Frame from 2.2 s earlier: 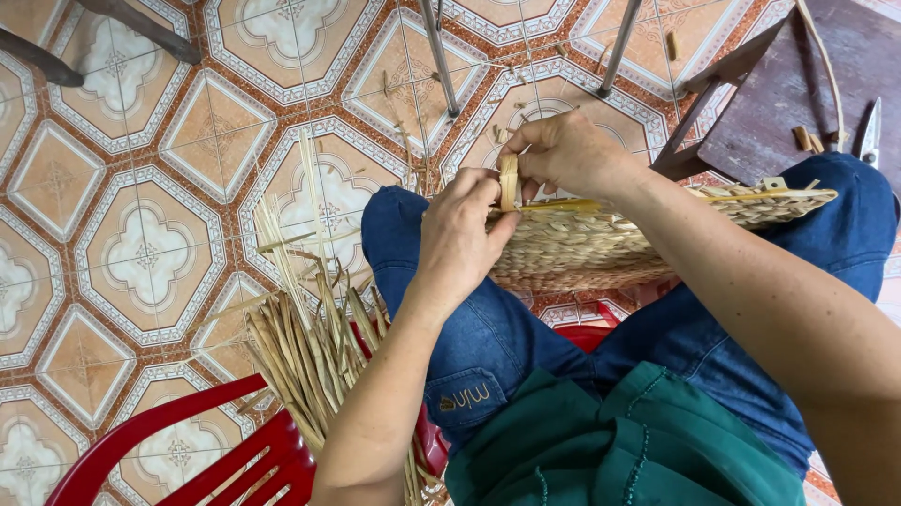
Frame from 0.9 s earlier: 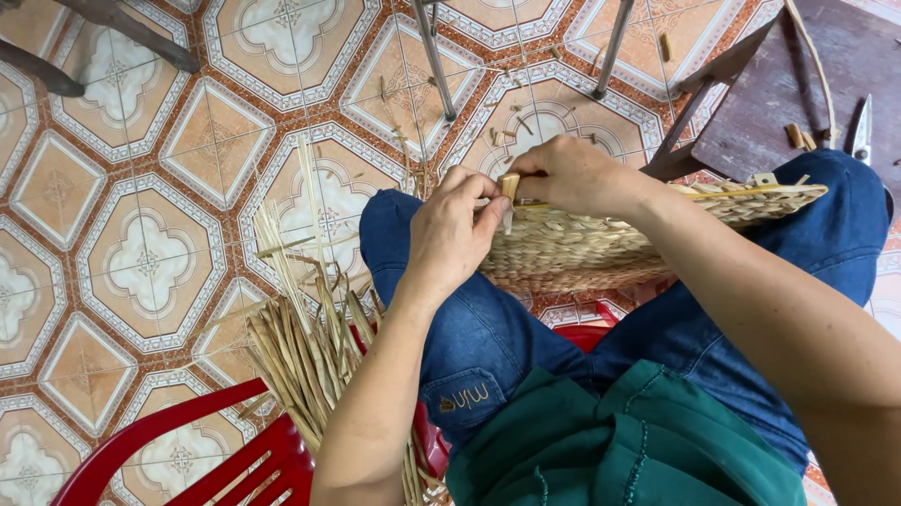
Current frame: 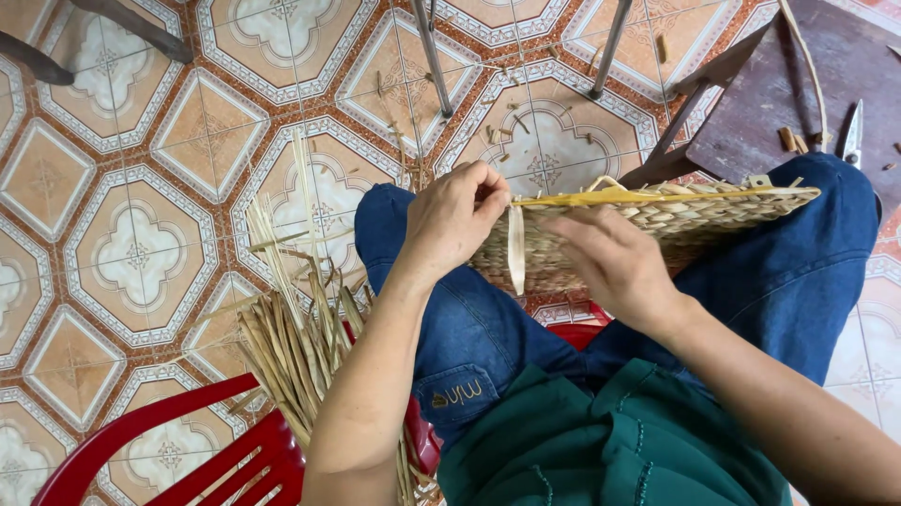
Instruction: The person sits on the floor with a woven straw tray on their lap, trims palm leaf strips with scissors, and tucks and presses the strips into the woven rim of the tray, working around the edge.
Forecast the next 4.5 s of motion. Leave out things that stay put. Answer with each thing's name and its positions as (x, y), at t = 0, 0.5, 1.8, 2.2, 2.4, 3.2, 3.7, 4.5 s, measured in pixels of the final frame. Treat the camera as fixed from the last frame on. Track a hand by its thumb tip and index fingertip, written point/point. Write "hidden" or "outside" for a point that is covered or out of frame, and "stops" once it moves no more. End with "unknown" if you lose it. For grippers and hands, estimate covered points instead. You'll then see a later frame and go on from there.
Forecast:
woven straw tray: (619, 232) (619, 230) (601, 236) (599, 236) (602, 238) (609, 234) (621, 237) (598, 240)
short palm leaf strip: (517, 247) (537, 231) (508, 176) (508, 179) (515, 187) (532, 222) (535, 224) (523, 184)
left hand: (506, 193)/(497, 193) (499, 210)/(507, 196) (526, 210)/(499, 192) (522, 210)/(495, 182) (511, 204)/(500, 185) (512, 189)/(497, 189) (524, 214)/(530, 199) (526, 212)/(514, 195)
right hand: (571, 253)/(548, 232) (557, 242)/(540, 236) (522, 158)/(512, 152) (520, 173)/(514, 165) (525, 187)/(524, 180) (563, 248)/(555, 244) (557, 244)/(548, 236) (535, 175)/(524, 164)

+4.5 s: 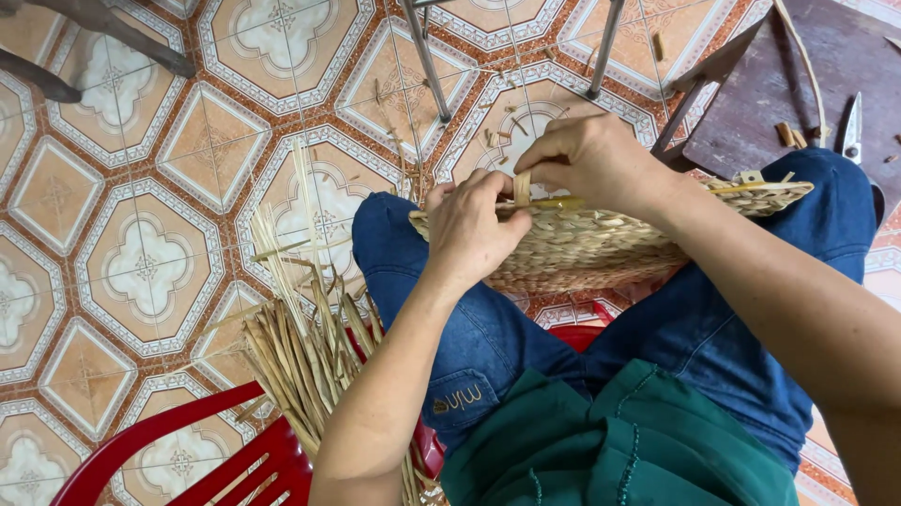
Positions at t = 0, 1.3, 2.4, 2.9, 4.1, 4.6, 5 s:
short palm leaf strip: (522, 187) (528, 187) (534, 195) (546, 213) (522, 195) (520, 186) (515, 191)
long palm leaf strip: (808, 62) (808, 62) (808, 62) (808, 62) (808, 62) (808, 62) (819, 46)
left hand: (526, 215)/(513, 199) (518, 187)/(516, 194) (523, 184)/(515, 196) (529, 188)/(517, 197) (532, 201)/(526, 192) (527, 198)/(509, 213) (524, 199)/(506, 209)
right hand: (534, 178)/(523, 168) (540, 189)/(542, 180) (550, 217)/(546, 206) (580, 236)/(556, 215) (539, 184)/(543, 176) (812, 86)/(819, 69) (786, 121)/(788, 109)

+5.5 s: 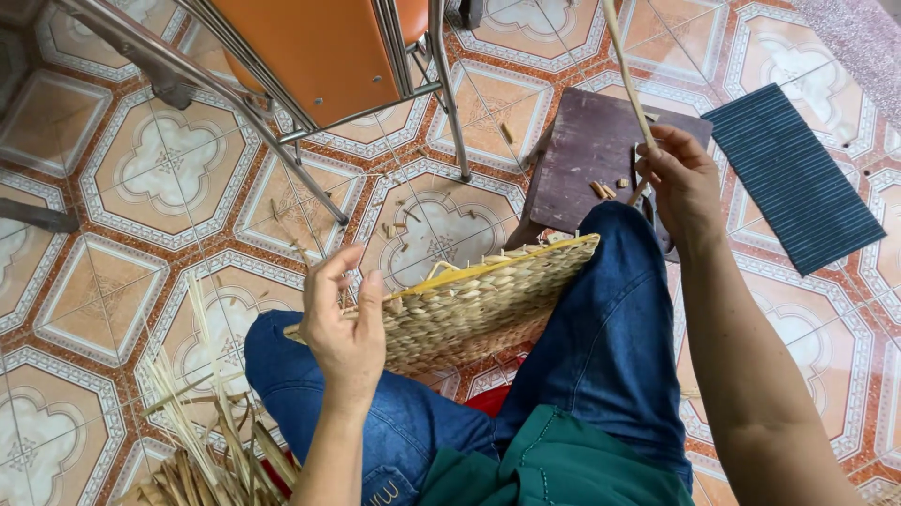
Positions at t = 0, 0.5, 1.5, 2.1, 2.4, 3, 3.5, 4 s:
long palm leaf strip: (633, 101) (434, 295) (227, 396) (240, 476) (213, 501) (206, 440) (171, 481) (144, 499)
black-handled scissors: (641, 190) (641, 190) (657, 175) (468, 305) (472, 304) (524, 239) (532, 249) (538, 254)
left hand: (379, 271)/(361, 250) (419, 247)/(427, 210) (355, 322)/(356, 325) (411, 327)/(408, 327) (411, 332)/(412, 327) (358, 335)/(371, 327) (334, 359)/(336, 346) (345, 354)/(352, 344)
right hand: (651, 149)/(652, 130) (544, 272)/(525, 264) (657, 186)/(659, 183) (466, 391)/(457, 290) (471, 383)/(463, 292) (551, 334)/(509, 231) (605, 335)/(508, 230) (603, 326)/(520, 241)

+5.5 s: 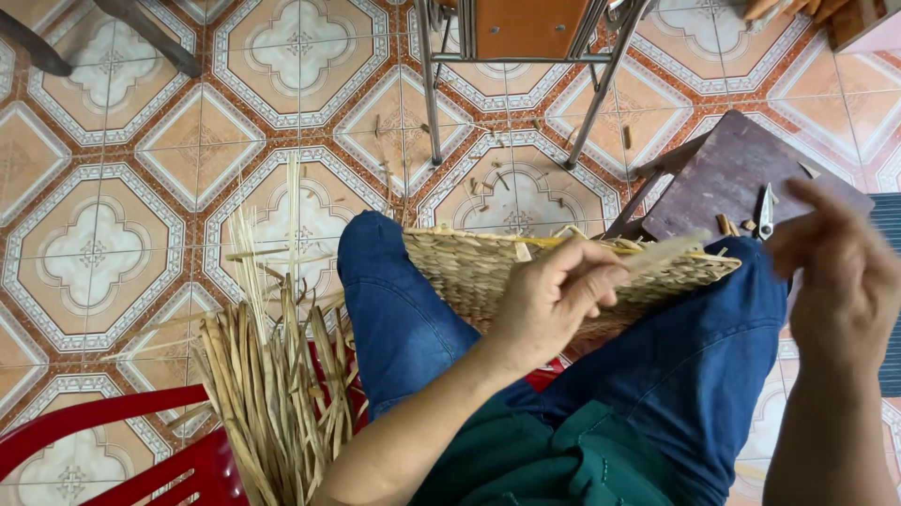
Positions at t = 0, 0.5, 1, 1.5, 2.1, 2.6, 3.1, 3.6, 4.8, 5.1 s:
woven straw tray: (542, 281) (542, 281) (542, 281) (542, 281) (561, 272) (552, 273) (554, 272) (563, 277) (566, 261) (574, 262)
short palm leaf strip: (522, 252) (522, 252) (522, 252) (522, 252) (522, 252) (536, 256) (532, 236) (530, 220) (543, 220) (543, 220)
long palm leaf strip: (641, 261) (735, 290) (677, 305) (684, 319) (676, 296) (672, 292) (663, 296) (622, 270) (537, 126) (576, 113)
left hand: (619, 273)/(620, 270) (573, 300)/(576, 291) (520, 280)/(517, 273) (543, 279)/(543, 252) (521, 235)/(528, 229) (531, 240)/(527, 235) (524, 247)/(522, 235) (528, 229)/(522, 232) stops
right hand: (803, 233)/(791, 194) outside/(888, 299) (868, 328)/(856, 329) (581, 296)/(587, 280) (574, 258)/(584, 251) (566, 266)/(580, 248) (536, 244)/(539, 233) (614, 281)/(613, 243) unknown

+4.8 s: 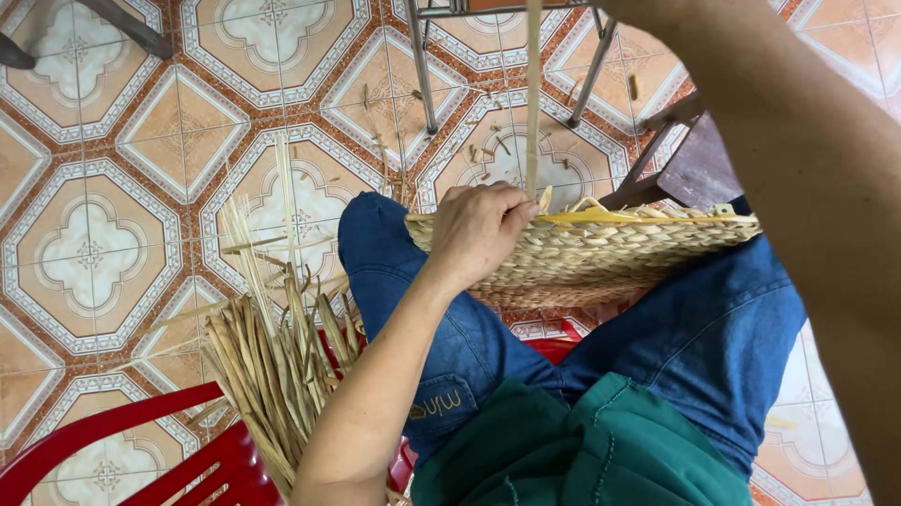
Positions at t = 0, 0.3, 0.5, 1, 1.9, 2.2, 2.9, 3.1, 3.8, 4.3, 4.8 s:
long palm leaf strip: (534, 91) (578, 73) (563, 67) (558, 100) (561, 129) (536, 134) (558, 138) (541, 259) (679, 321) (726, 261) (553, 106)
left hand: (533, 209)/(527, 215) (536, 206)/(526, 208) (538, 204)/(524, 206) (543, 228)/(526, 212) (536, 200)/(524, 200) (537, 200)/(524, 202) (536, 199)/(530, 208) (536, 199)/(523, 208) (534, 217)/(531, 211) (532, 228)/(545, 217) (546, 209)/(534, 216)

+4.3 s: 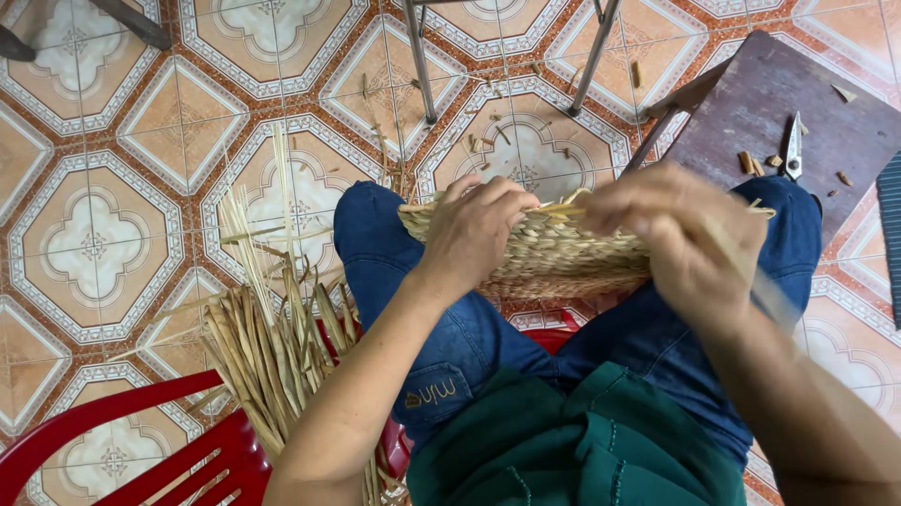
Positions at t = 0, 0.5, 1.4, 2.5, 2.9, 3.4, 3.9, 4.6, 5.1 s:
long palm leaf strip: (711, 242) (540, 89) (560, 56) (563, 68) (557, 69) (542, 81) (534, 109) (559, 335) (662, 296)
left hand: (520, 214)/(533, 202) (535, 195)/(524, 202) (542, 196)/(526, 198) (541, 218)/(527, 191) (534, 216)/(526, 201) (527, 215)/(512, 184) (519, 194)/(511, 193) (526, 184)/(511, 190) (524, 193)/(512, 190)
right hand: (617, 213)/(601, 207) outside/(584, 23) (569, 94)/(560, 110) (562, 110)/(557, 125) (560, 109)/(555, 125) (540, 125)/(539, 140) (549, 154)/(553, 156) (586, 406)/(579, 392) (607, 274)/(601, 262)

